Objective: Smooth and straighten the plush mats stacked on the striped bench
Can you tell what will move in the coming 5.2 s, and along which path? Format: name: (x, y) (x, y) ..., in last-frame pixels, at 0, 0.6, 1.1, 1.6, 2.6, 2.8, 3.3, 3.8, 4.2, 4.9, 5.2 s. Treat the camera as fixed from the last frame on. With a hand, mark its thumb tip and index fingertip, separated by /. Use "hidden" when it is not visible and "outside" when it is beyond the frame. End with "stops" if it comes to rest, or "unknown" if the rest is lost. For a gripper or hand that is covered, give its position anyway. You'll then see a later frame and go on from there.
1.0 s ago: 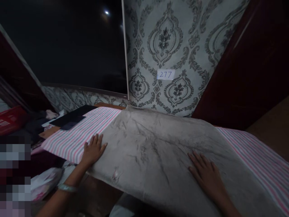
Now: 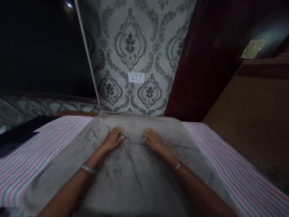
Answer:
gray plush mat: (133, 157) (130, 145) (129, 147) (128, 157) (134, 157) (136, 154) (132, 154) (131, 155) (130, 154) (132, 150) (131, 149)
left hand: (122, 136)/(120, 128) (110, 122)/(109, 119) unknown
right hand: (145, 139)/(144, 131) (170, 127)/(171, 123) (187, 140)/(189, 135) (184, 153)/(184, 144) (145, 139)/(144, 132) (144, 142)/(143, 135) (144, 143)/(144, 136) unknown

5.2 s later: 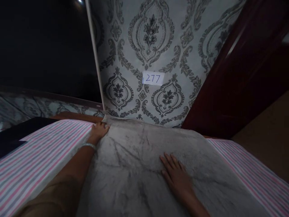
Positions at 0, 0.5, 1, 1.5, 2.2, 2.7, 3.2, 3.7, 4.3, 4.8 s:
left hand: (109, 126)/(106, 124) (131, 139)/(129, 131) (146, 156)/(144, 143) (146, 156)/(148, 146) (153, 165)/(152, 152) (152, 163)/(147, 166) (147, 161)/(145, 160) (143, 159)/(140, 147) (130, 152)/(125, 142) (137, 158)/(137, 146)
right hand: (162, 171)/(160, 158) (161, 168)/(159, 155) (168, 166)/(167, 154) (201, 183)/(201, 168) (173, 161)/(172, 149) (171, 163)/(170, 151) (172, 164)/(170, 153) unknown

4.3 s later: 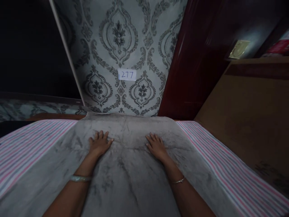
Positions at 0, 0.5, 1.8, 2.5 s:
left hand: (112, 139)/(108, 133) (118, 143)/(118, 135) (115, 142)/(115, 133) (104, 137)/(97, 133)
right hand: (147, 144)/(146, 136) (146, 144)/(145, 137) (153, 140)/(153, 133) (152, 141)/(153, 134)

